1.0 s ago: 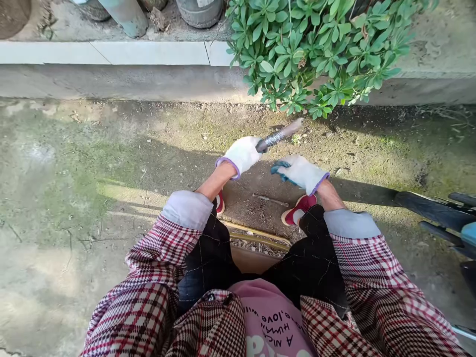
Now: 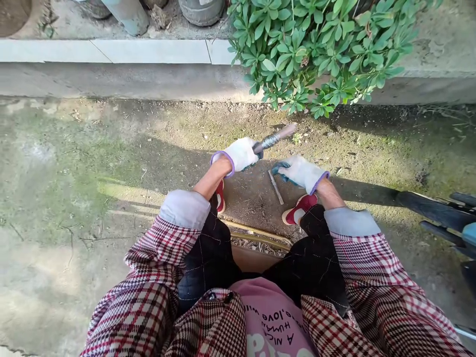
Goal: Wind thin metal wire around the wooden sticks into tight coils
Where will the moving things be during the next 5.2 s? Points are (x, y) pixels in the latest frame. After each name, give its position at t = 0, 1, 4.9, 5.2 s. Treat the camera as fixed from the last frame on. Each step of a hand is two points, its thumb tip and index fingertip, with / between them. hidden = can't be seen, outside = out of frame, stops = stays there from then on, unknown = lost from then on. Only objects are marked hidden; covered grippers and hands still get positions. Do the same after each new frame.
thick wooden stick with wire coil: (268, 142) (272, 144) (270, 101) (222, 79)
thinner wire-wrapped wooden stick: (275, 186) (272, 180) hidden (271, 152)
left hand: (255, 158)/(256, 158) (258, 159)/(261, 159) (286, 145)/(287, 138) (262, 114)/(260, 112)

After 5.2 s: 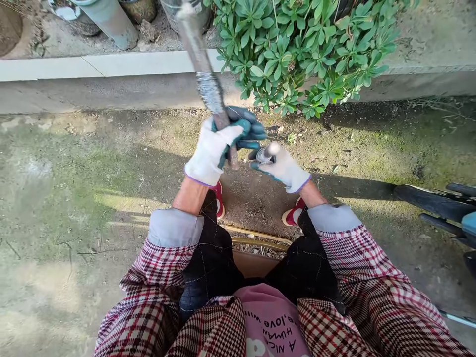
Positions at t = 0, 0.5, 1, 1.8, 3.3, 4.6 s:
thick wooden stick with wire coil: (210, 89) (179, 97) (219, 110) (170, 124) (240, 111) (193, 122)
thinner wire-wrapped wooden stick: (266, 156) (283, 140) (291, 136) (266, 165) (259, 182) hidden
left hand: (252, 121)/(250, 119) (222, 118)/(221, 110) (257, 143)/(256, 144) (185, 99)/(192, 112) (264, 134)/(266, 130) (213, 112)/(210, 114)
right hand: (252, 167)/(254, 160) (282, 147)/(272, 150) (286, 148)/(277, 153) (270, 174)/(271, 171) (253, 171)/(260, 169) unknown

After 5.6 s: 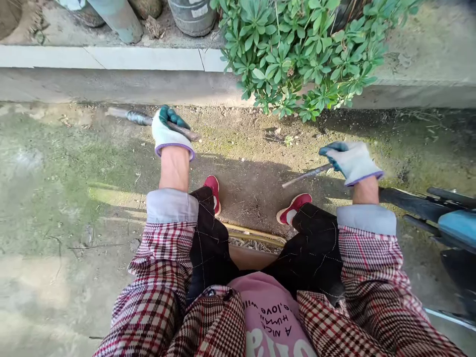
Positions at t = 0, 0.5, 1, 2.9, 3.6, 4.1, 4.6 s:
thick wooden stick with wire coil: (150, 122) (166, 114) (224, 120) (231, 112) (253, 124) (257, 131) (269, 153)
thinner wire-wrapped wooden stick: (306, 176) (296, 167) (278, 151) (258, 166) stops
left hand: (154, 99)/(171, 111) (191, 104)/(185, 110) (242, 125)/(243, 122) (246, 128)/(250, 124) (265, 146)/(268, 140) (266, 152)/(265, 148) (270, 174)/(270, 173)

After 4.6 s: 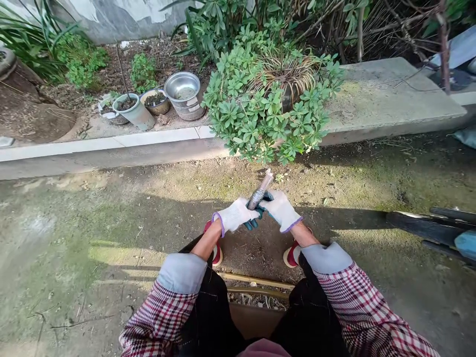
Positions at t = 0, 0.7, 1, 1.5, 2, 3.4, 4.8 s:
thick wooden stick with wire coil: (257, 196) (245, 188) (259, 218) (245, 197) (246, 187) (244, 184) (243, 188)
left hand: (261, 215)/(261, 215) (245, 203)/(246, 202) (248, 225)/(249, 224) (238, 206)/(240, 206) (243, 198)/(243, 197) (241, 196)/(241, 194) (235, 198)/(237, 196)
right hand: (257, 201)/(261, 204) (254, 203)/(257, 207) (268, 198)/(267, 200) (256, 208)/(254, 211) (261, 200)/(263, 207) (257, 199)/(258, 204) (257, 211)/(257, 215)

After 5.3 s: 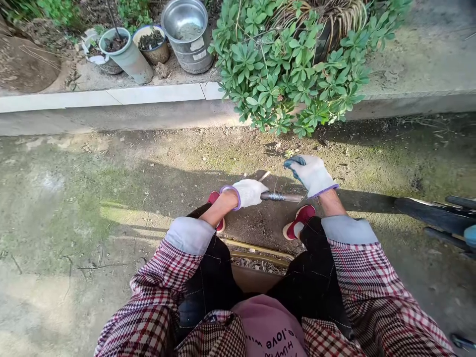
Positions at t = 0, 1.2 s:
thick wooden stick with wire coil: (271, 196) (261, 189)

